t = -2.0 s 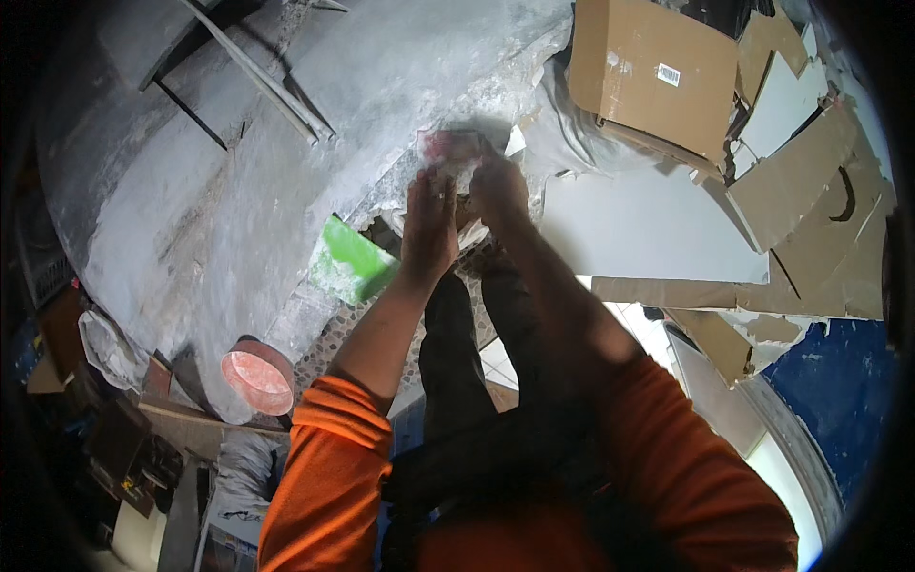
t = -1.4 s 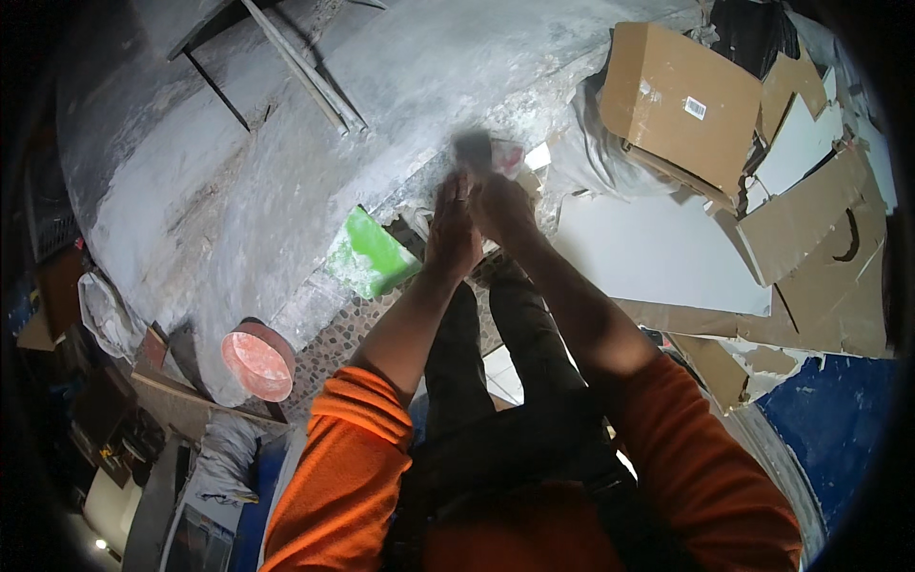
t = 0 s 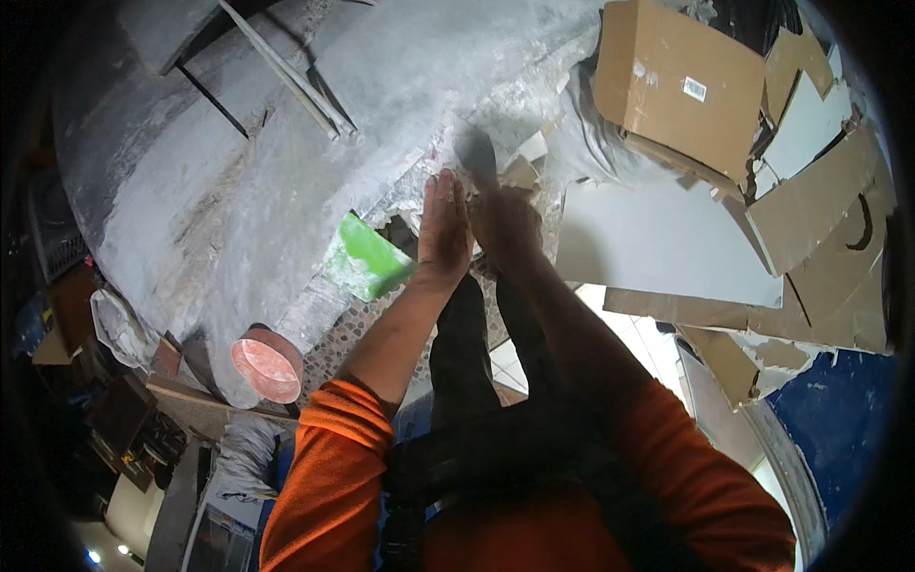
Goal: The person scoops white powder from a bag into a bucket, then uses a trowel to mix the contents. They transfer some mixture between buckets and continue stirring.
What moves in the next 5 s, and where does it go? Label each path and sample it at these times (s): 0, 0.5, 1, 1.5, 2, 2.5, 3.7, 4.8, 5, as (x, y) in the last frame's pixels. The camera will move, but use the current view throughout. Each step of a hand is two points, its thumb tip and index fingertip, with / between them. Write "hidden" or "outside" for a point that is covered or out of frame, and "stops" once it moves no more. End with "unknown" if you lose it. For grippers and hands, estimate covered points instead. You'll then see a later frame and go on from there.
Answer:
metal putty knife: (480, 162) (464, 124) (474, 186) (490, 175) (497, 160) (481, 140) (463, 146) (517, 179) (533, 189)
plaster-stained dark red scraper card: (445, 153) (448, 152) (455, 150) (455, 153) (444, 152) (447, 157) (443, 172) (490, 140) (505, 134)
left hand: (457, 226)/(459, 186) (472, 224)/(463, 184) (475, 232)/(468, 195) (461, 230)/(469, 188) (459, 226)/(463, 183) (461, 227)/(465, 185) (467, 236)/(469, 202) (492, 173)/(483, 181) (489, 160)/(498, 174)
right hand: (484, 215)/(478, 183) (465, 174)/(472, 154) (482, 221)/(479, 200) (492, 221)/(486, 194) (523, 200)/(511, 182) (506, 174)/(489, 155) (488, 194)/(484, 173) (530, 225)/(523, 188) (543, 229)/(534, 198)

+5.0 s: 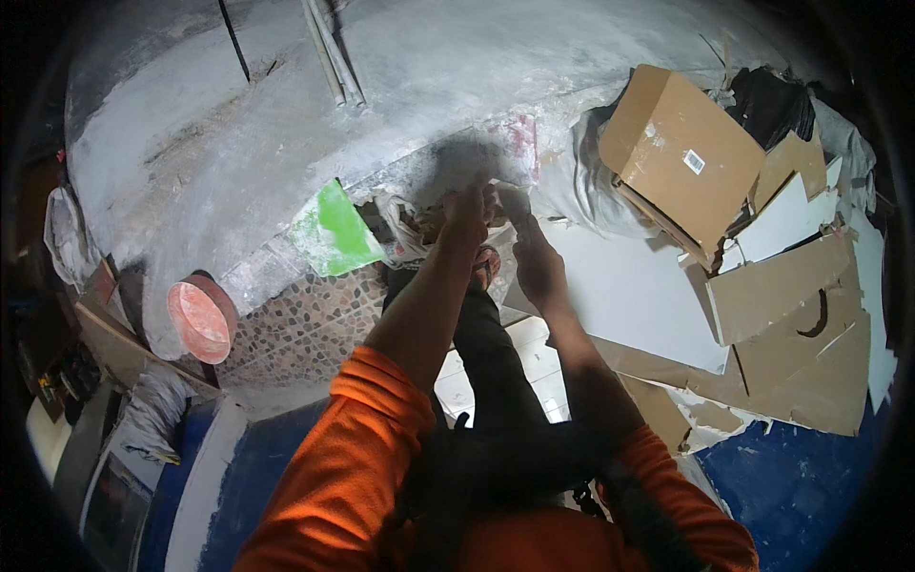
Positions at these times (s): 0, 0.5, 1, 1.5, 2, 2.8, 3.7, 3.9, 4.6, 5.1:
metal putty knife: (518, 210) (545, 232) (543, 202) (545, 225) (485, 227) (513, 194) (454, 271) (525, 216) (498, 247) (502, 270)
plaster-stained dark red scraper card: (505, 152) (510, 188) (459, 193) (393, 223) (318, 241) (418, 302) (367, 209) (340, 226) (283, 278) (234, 328)
green plastic scraper card: (335, 230) (335, 230) (335, 230) (335, 230) (363, 221) (422, 244) (411, 192) (410, 209) (324, 252) (250, 297)
left hand: (482, 171)/(485, 188) (486, 197)/(493, 199) (438, 195)/(450, 192) (369, 261)/(374, 256) (326, 253)/(335, 252) (427, 313)/(423, 302) (360, 263)/(353, 251) (354, 249)/(358, 230) (295, 293)/(301, 291) (233, 326)/(240, 329)
right hand: (516, 250)/(516, 219) (545, 258)/(555, 234) (532, 240)/(539, 221) (543, 262)/(546, 252) (496, 261)/(498, 240) (538, 207)/(548, 182) (472, 296)/(471, 286) (535, 254)/(543, 220) (512, 290)/(520, 258) (514, 297)/(523, 282)

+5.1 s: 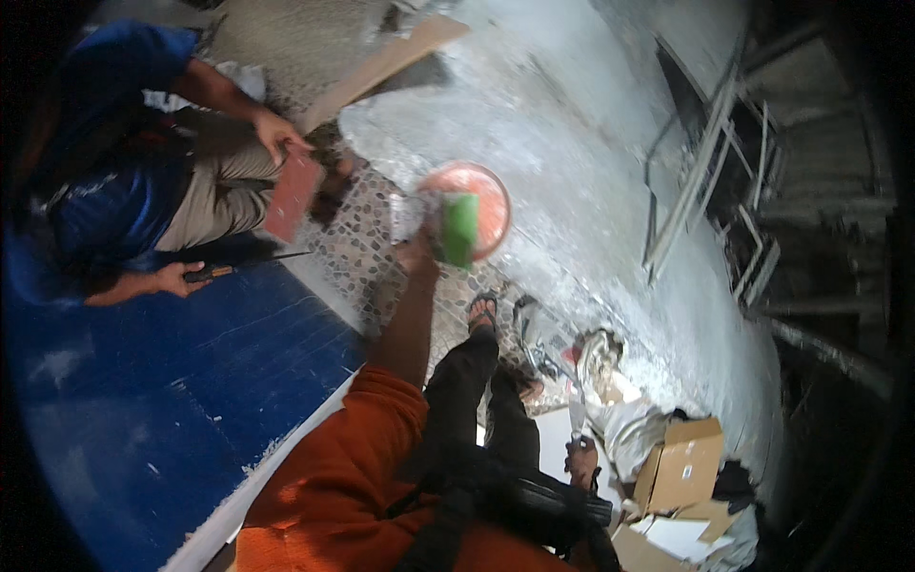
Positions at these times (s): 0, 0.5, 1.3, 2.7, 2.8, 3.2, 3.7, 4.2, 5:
metal putty knife: (578, 420) (601, 417) hidden outside outside outside (318, 565) (338, 568) hidden
plaster-stained dark red scraper card: (415, 219) (429, 227) (373, 491) outside outside outside outside outside (338, 549)
green plastic scraper card: (456, 229) (469, 235) (396, 484) outside outside outside outside outside (327, 547)
shallow pink plastic basin: (469, 209) (471, 220) (376, 493) outside outside outside outside outside (307, 503)
left hand: (425, 222)/(409, 221) (438, 237)/(437, 235) (378, 495)/(386, 482) outside outside outside outside outside (332, 552)/(329, 545)
right hand: (569, 439)/(575, 435) (591, 441)/(596, 434) (538, 399)/(545, 393) outside outside outside (342, 570)/(340, 567) outside/(352, 569) (310, 486)/(314, 481)

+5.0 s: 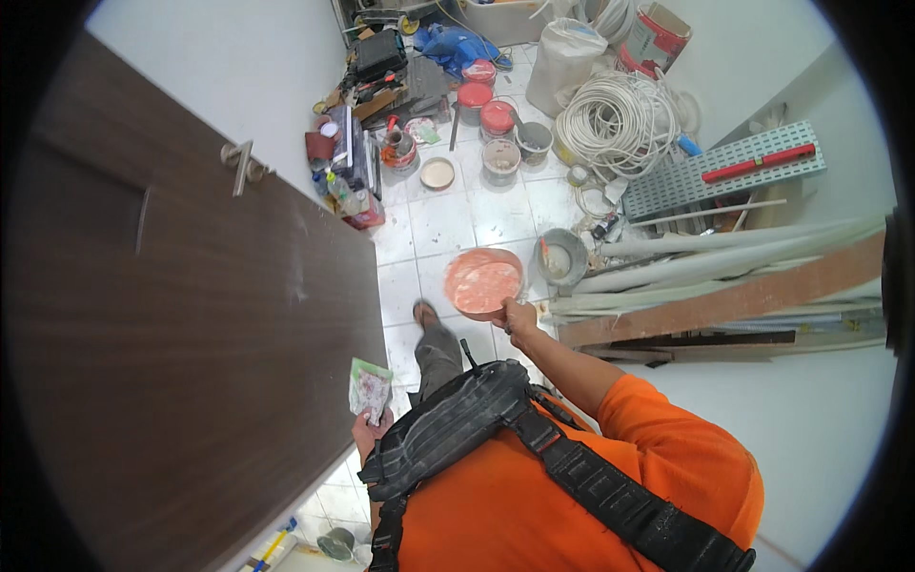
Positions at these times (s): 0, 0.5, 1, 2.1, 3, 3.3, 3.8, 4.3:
metal putty knife: hidden hidden hidden (506, 173) (526, 75) (513, 11) (514, 17) (558, 6)
plaster-stained dark red scraper card: (370, 396) (364, 233) (420, 191) (453, 202) (472, 44) outside outside outside
green plastic scraper card: (372, 375) (373, 224) (428, 187) (451, 204) (478, 42) outside outside outside
shallow pink plastic basin: (485, 283) (521, 150) (515, 109) (524, 106) stops
cut-down white tub with green and red label: (437, 174) (437, 174) (437, 174) (437, 174) (503, 99) (499, 46) (517, 46) (547, 23)
left hand: (359, 389)/(366, 380) (353, 233)/(364, 240) (414, 186)/(419, 197) (447, 198)/(435, 210) (484, 48)/(475, 53) outside (486, 3)/(485, 2) outside
right hand: (506, 279)/(507, 285) (539, 181)/(538, 192) (531, 134)/(533, 139) (500, 186)/(507, 187) (520, 75)/(532, 76) (518, 18)/(522, 13) (516, 24)/(524, 22) (556, 14)/(564, 11)

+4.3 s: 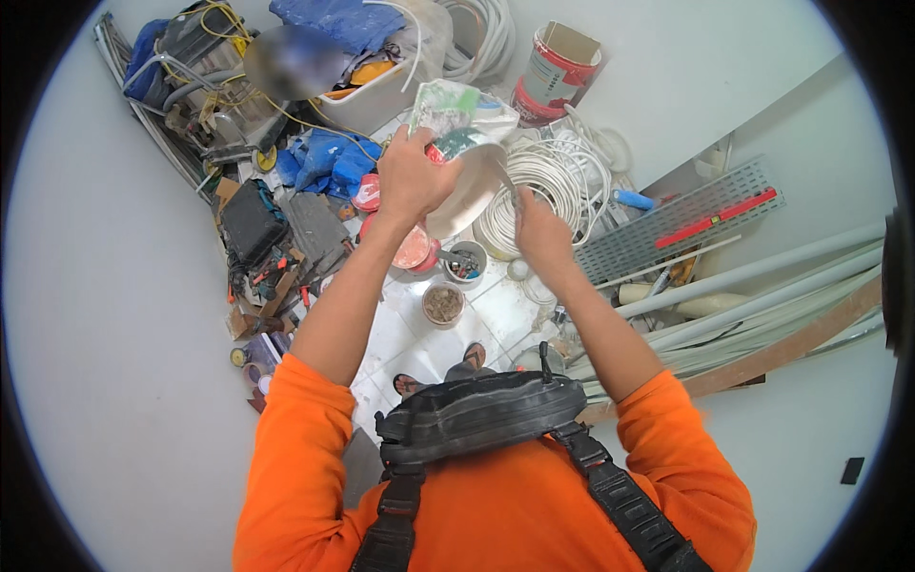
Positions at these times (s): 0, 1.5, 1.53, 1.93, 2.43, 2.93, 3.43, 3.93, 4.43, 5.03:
metal putty knife: (508, 183) (479, 263) (475, 264) (511, 211) (500, 192) (463, 259) (487, 244) (448, 268) (452, 273) (474, 218)
plaster-stained dark red scraper card: (436, 117) (446, 163) (445, 163) (424, 171) (425, 172) (425, 173) (423, 170) (416, 188) (405, 189) (409, 198)
green plastic scraper card: (450, 106) (458, 151) (456, 151) (433, 159) (438, 160) (433, 166) (433, 157) (421, 176) (402, 176) (411, 188)
cut-down white tub with green and red label: (463, 184) (472, 222) (471, 224) (467, 217) (470, 227) (450, 235) (462, 224) (458, 239) (453, 238) (451, 250)
left hand: (447, 160)/(430, 140) (465, 196)/(444, 181) (460, 199)/(439, 184) (439, 205)/(421, 190) (441, 200)/(434, 192) (434, 200)/(422, 193) (434, 197)/(423, 190) (426, 218)/(416, 210) (419, 211)/(409, 209) (426, 216)/(413, 226)
right hand: (517, 215)/(520, 195) (491, 282)/(496, 272) (480, 289)/(483, 282) (522, 236)/(521, 220) (526, 215)/(515, 197) (471, 283)/(474, 274) (494, 269)/(497, 260) (454, 281)/(455, 284) (454, 290)/(455, 297) (495, 237)/(490, 221)

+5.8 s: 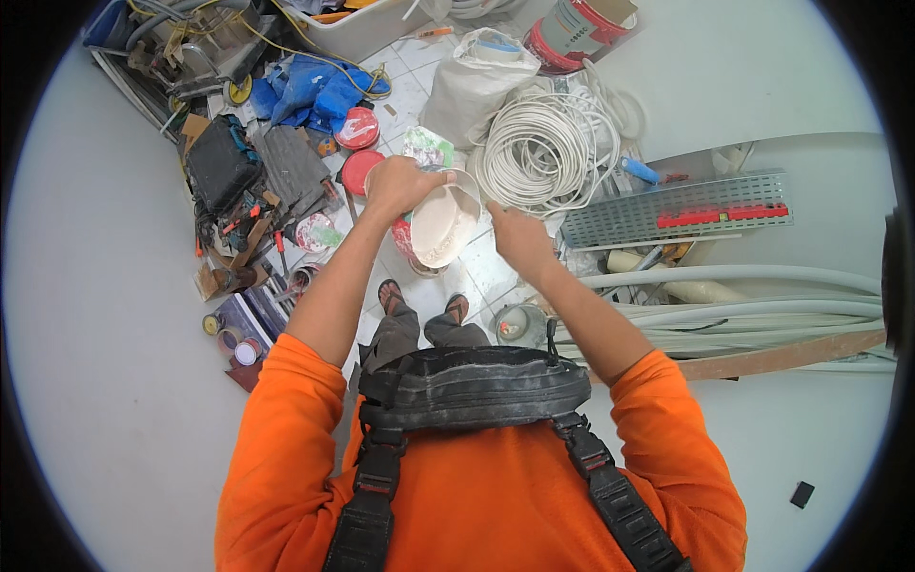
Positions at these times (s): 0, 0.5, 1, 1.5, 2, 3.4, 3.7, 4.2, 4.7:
metal putty knife: (476, 197) (450, 243) (487, 257) (456, 274) (445, 277) (438, 268) (473, 254) (465, 255) (477, 268)
plaster-stained dark red scraper card: (423, 152) (414, 151) (368, 220) hidden hidden (369, 258) (383, 269) (367, 286) (383, 258)
green plastic scraper card: (432, 146) (415, 139) (373, 214) (437, 233) (424, 235) (378, 257) (392, 268) (376, 285) (387, 252)
cut-down white tub with green and red label: (445, 219) (452, 205) (411, 249) (440, 244) (431, 247) (436, 263) (443, 256) (439, 261) (426, 245)
left hand: (447, 184)/(412, 184) (437, 178)/(417, 174) (398, 232)/(378, 240) (422, 257)/(428, 240) (415, 257)/(416, 242) (370, 262)/(369, 260) (385, 275)/(385, 276) (369, 298)/(368, 295) (424, 236)/(413, 227)
right hand: (501, 228)/(496, 211) (458, 274)/(461, 255) (487, 282)/(490, 275) (458, 286)/(462, 274) (454, 293)/(455, 283) (444, 280)/(450, 264) (463, 266)/(464, 269) (454, 276)/(455, 280) (470, 286)/(474, 285)

